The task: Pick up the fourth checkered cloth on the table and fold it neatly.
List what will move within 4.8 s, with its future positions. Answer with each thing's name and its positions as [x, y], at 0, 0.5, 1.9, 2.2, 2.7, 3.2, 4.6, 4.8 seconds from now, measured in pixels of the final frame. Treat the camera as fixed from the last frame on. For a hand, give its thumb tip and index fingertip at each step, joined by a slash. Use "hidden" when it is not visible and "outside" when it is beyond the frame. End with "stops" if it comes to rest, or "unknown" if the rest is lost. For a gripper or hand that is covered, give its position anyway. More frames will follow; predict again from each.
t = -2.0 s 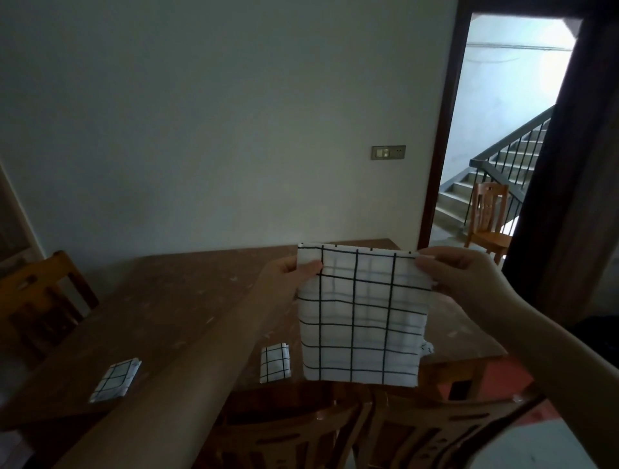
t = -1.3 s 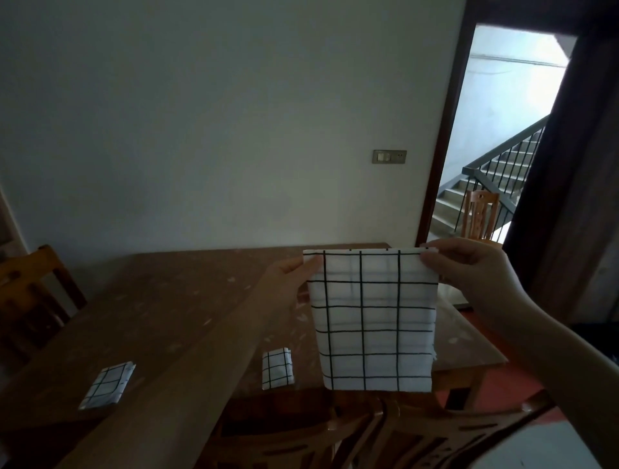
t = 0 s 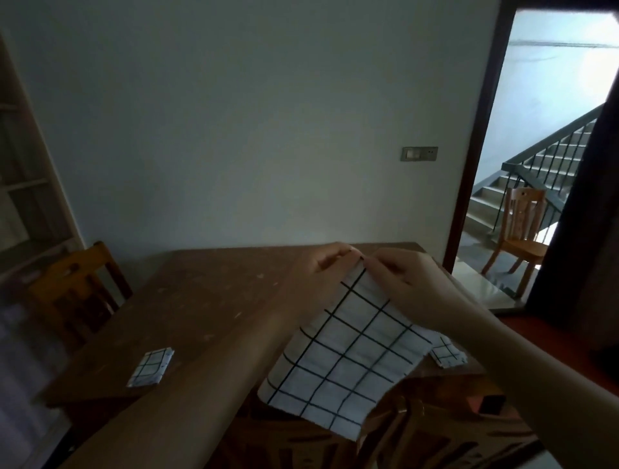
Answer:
white checkered cloth: [348, 353] [466, 367] [490, 350] [474, 348] [528, 352] [559, 374] [528, 376] [527, 390]
left hand: [356, 248]/[372, 261] [423, 280]/[412, 311] [454, 327]/[465, 328] [443, 323]/[454, 330] [459, 324]/[467, 320] [470, 310]/[483, 340] [491, 318]/[497, 309] [493, 319]/[495, 309]
right hand: [367, 256]/[372, 282] [472, 245]/[467, 263] [548, 404]/[517, 344] [522, 341]/[522, 348] [556, 352]/[553, 346] [591, 353]/[590, 353] [578, 342]/[561, 334] [564, 332]/[562, 333]

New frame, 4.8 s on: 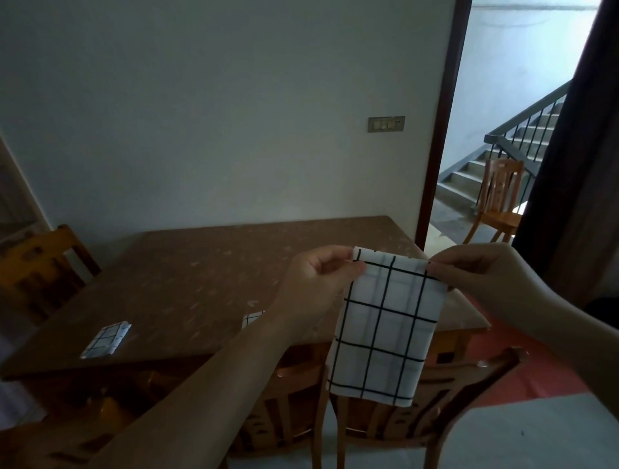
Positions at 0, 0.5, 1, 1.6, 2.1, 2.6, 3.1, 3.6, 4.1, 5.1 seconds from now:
white checkered cloth: [387, 324] [403, 338] [406, 343] [392, 312] [388, 326] [395, 283] [398, 278] [406, 287] [419, 311] [396, 292]
left hand: [362, 260]/[367, 251] [399, 276]/[395, 274] [418, 269]/[412, 277] [358, 231]/[366, 240] [365, 234]/[373, 245] [370, 285]/[377, 299] [366, 273]/[381, 274] [355, 247]/[391, 281] [390, 298]/[397, 295] [365, 279]/[365, 299]
right hand: [427, 270]/[421, 269] [428, 277]/[419, 276] [419, 272]/[411, 271] [413, 289]/[424, 310] [405, 319]/[400, 320] [420, 278]/[404, 283] [434, 274]/[419, 267] [450, 265]/[440, 284] [434, 259]/[419, 264] [412, 292]/[419, 314]

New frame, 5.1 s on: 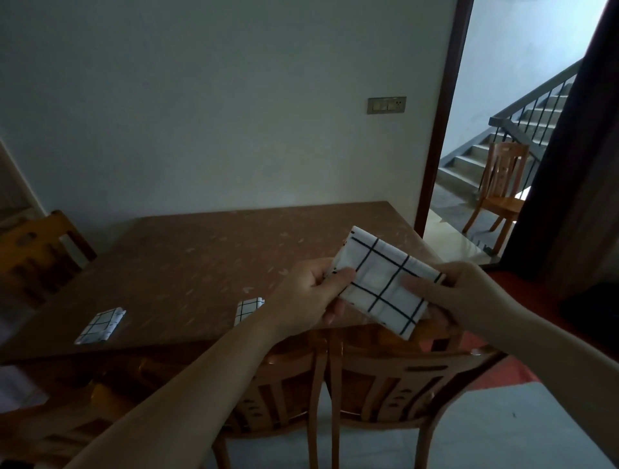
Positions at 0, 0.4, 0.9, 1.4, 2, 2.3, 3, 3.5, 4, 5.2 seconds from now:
white checkered cloth: [385, 281] [319, 270] [199, 302] outside outside outside outside [73, 268] [100, 260] [103, 253]
left hand: [354, 268]/[353, 289] [288, 273]/[290, 295] [162, 298]/[165, 304] outside outside outside outside [61, 278]/[68, 277] [91, 269]/[100, 261] [94, 261]/[100, 256]
right hand: [402, 282]/[409, 305] [338, 288]/[335, 295] [219, 287]/[219, 292] outside outside [2, 295]/outside outside [76, 274]/[75, 273] [106, 263]/[108, 263] [99, 261]/[112, 253]

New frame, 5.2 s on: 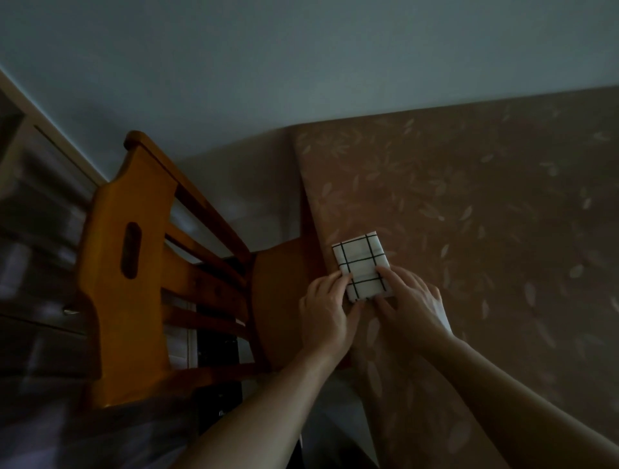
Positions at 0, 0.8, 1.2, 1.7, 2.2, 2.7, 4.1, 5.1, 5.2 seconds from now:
left hand: [365, 297]/[349, 271] outside/[582, 459] outside outside outside outside unknown
right hand: [372, 294]/[379, 262] outside outside outside outside outside unknown

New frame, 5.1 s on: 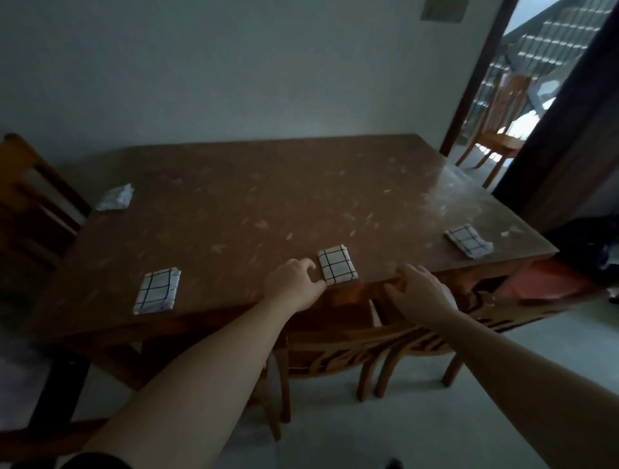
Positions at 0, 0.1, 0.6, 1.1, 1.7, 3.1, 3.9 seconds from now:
white checkered cloth: [469, 241] [469, 241] [469, 241] [469, 241] [469, 241] [471, 240] [453, 248]
left hand: [326, 279]/[315, 266] [329, 273]/[317, 264] [325, 277]/[320, 278] [314, 277]/[313, 279] [335, 260]/[325, 248] [464, 245]/[460, 254] [453, 249]/[448, 252]
right hand: [384, 281]/[393, 271] [383, 271]/[388, 268] [355, 267]/[359, 277] [345, 269]/[343, 273] [370, 246]/[366, 248] [494, 242]/[500, 251] [476, 248]/[479, 250]

